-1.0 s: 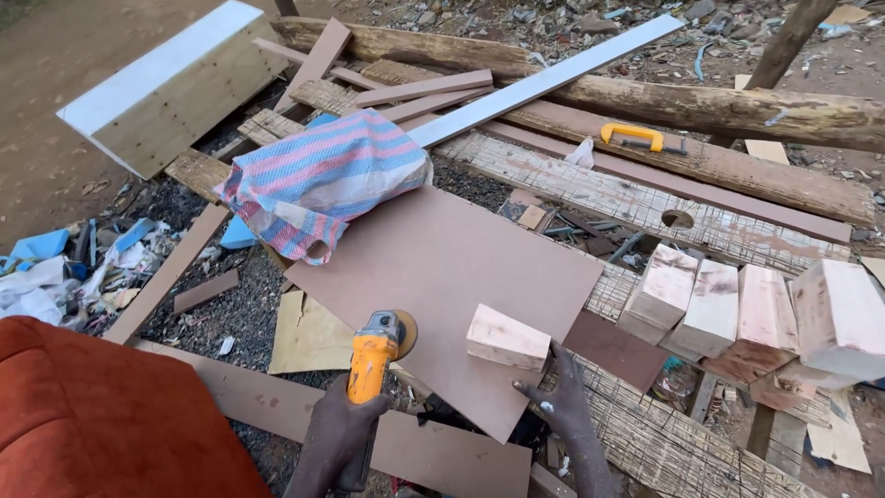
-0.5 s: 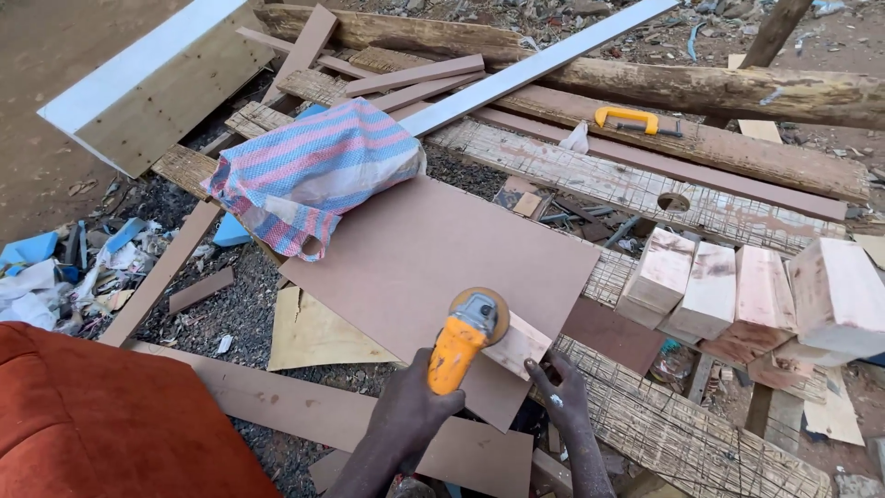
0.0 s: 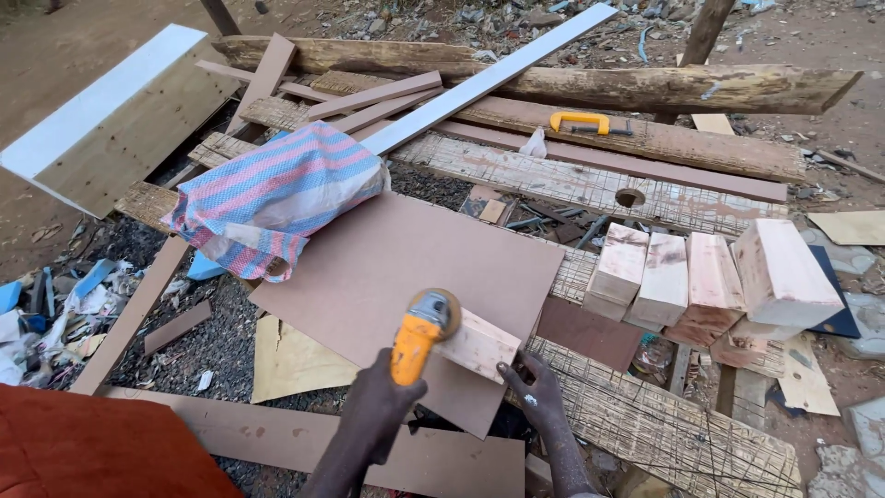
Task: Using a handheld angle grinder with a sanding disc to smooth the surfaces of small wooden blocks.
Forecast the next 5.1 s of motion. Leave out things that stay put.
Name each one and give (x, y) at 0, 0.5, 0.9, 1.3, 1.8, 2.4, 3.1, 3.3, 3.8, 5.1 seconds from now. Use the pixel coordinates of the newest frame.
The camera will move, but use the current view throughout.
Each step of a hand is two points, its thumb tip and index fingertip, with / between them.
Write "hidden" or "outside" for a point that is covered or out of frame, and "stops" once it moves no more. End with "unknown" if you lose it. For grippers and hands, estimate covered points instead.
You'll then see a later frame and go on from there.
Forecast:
orange angle grinder: (415, 346) (341, 370) (370, 366) (446, 357) (431, 352) (332, 367) (409, 373) (433, 394) (406, 373) (437, 371)
small pale wooden block: (478, 346) (469, 356) (472, 353) (494, 357) (485, 352) (475, 327) (492, 342) (499, 334) (491, 342) (502, 344)
left hand: (423, 385)/(403, 367) (358, 400)/(342, 394) (385, 400)/(367, 389) (444, 402)/(427, 375) (433, 395)/(414, 366) (353, 399)/(338, 393) (418, 419)/(403, 393) (430, 448)/(421, 425) (414, 417)/(403, 389) (442, 419)/(429, 387)
right hand: (500, 365)/(514, 345) (504, 362)/(505, 399) (489, 395)/(521, 354) (498, 371)/(517, 346) (497, 369)/(517, 345) (458, 336)/(495, 299) (470, 370)/(507, 333) (479, 377)/(503, 339) (472, 373)/(508, 337) (481, 372)/(494, 333)

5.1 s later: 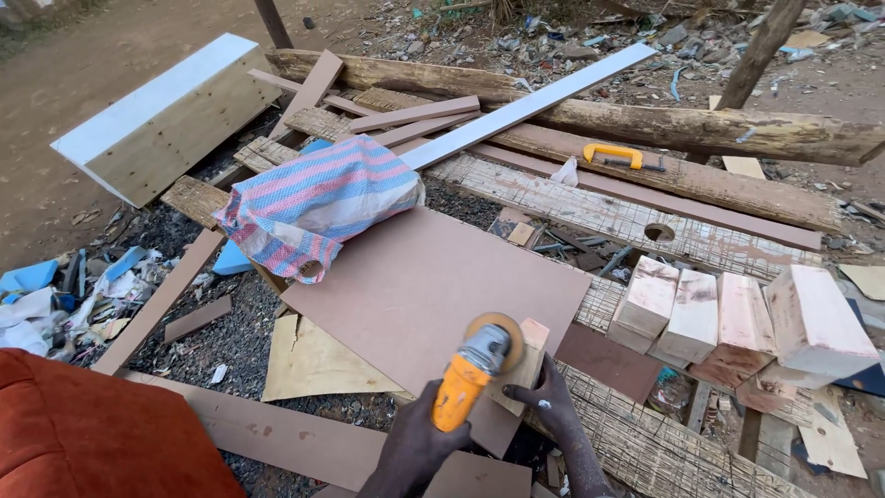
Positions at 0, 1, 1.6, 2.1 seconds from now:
orange angle grinder: (465, 382) (404, 376) (473, 385) (457, 366)
small pale wooden block: (526, 362) (484, 371) (477, 339) (498, 372)
left hand: (468, 428)/(455, 397) (416, 414)/(399, 394) (471, 439)/(457, 417) (467, 414)/(436, 383)
right hand: (504, 388)/(517, 351) (469, 392)/(501, 359) (477, 392)/(499, 352) (492, 402)/(469, 388)

